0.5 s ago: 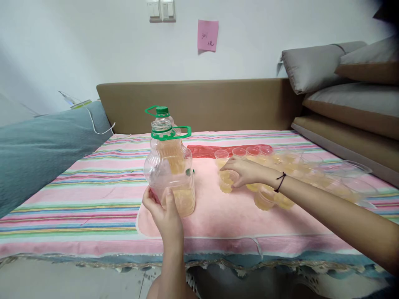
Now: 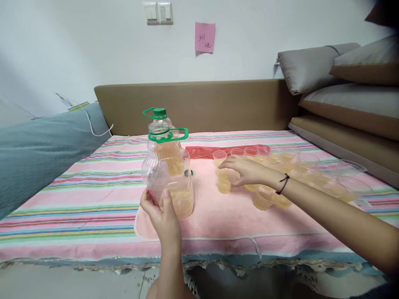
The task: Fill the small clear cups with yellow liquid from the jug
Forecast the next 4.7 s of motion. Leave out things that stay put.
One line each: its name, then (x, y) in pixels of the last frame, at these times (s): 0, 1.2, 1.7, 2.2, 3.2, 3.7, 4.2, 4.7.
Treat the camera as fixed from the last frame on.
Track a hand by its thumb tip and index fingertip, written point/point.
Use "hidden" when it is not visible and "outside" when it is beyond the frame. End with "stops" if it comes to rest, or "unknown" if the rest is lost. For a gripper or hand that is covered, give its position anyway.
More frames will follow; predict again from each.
open clear jug with green handle: (168, 174) (168, 174) (168, 174) (168, 174) (168, 174) (170, 176) (173, 176) (215, 170)
small clear plastic cup: (350, 174) (349, 179) hidden hidden (231, 206) (228, 209) (228, 209) hidden
left hand: (165, 190)/(150, 187) (232, 186)/(212, 175) (231, 185)/(210, 174) (223, 190)/(213, 178) (139, 227)/(161, 209) (141, 204)/(142, 192) (140, 203)/(148, 192) (175, 207)/(177, 185)
right hand: (232, 182)/(220, 170) (355, 169)/(360, 164) unknown

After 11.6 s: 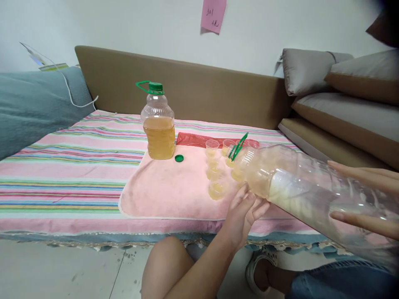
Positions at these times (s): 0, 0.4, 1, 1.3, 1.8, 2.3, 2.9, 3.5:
open clear jug with green handle: (305, 189) (302, 172) (294, 158) (290, 157) (288, 159) (286, 159) stops
left hand: (254, 191)/(255, 180) (252, 178)/(247, 169) (248, 166)/(239, 161) (247, 167)/(237, 163) (245, 169)/(237, 165) (245, 171)/(237, 168) (239, 170)/(239, 166) (239, 170)/(238, 165)

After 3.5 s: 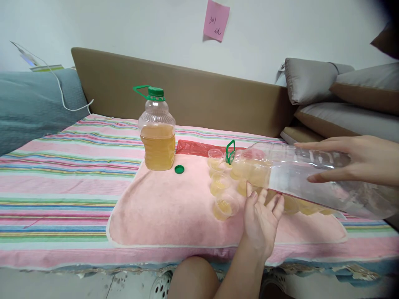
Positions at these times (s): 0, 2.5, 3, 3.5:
open clear jug with green handle: (304, 177) hidden (283, 159) (296, 166)

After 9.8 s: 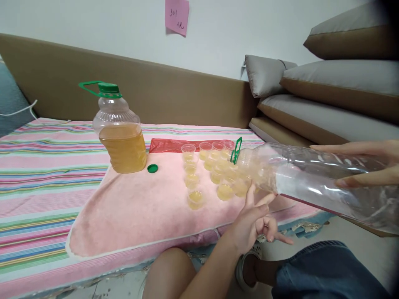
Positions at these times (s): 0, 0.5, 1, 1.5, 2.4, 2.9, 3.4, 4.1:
open clear jug with green handle: (315, 179) (336, 188) (353, 189) (352, 174) (348, 159) (349, 160) (350, 171) (320, 213)
left hand: (267, 206)/(248, 179) (299, 237)/(263, 187) (288, 211)/(277, 190) (285, 207)/(284, 194) (280, 200)/(285, 188) (280, 201)/(288, 190) (282, 203)/(282, 189) (293, 227)/(263, 184)

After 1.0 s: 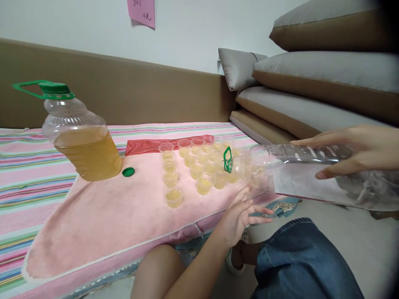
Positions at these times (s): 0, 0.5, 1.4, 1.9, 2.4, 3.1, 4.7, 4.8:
open clear jug with green handle: (305, 172) (303, 159) (297, 146) (297, 147) (300, 157) (281, 198) (68, 196) (70, 196)
left hand: (253, 200)/(248, 181) (251, 196)/(255, 183) (246, 190)/(253, 178) (246, 192)/(256, 180) (247, 194)/(252, 179) (255, 215)/(234, 177) (60, 246)/(61, 201) (57, 247)/(66, 204)
right hand: (313, 171)/(291, 145) (302, 157)/(275, 139) (282, 134)/(263, 130) (301, 62)/(281, 106) unknown

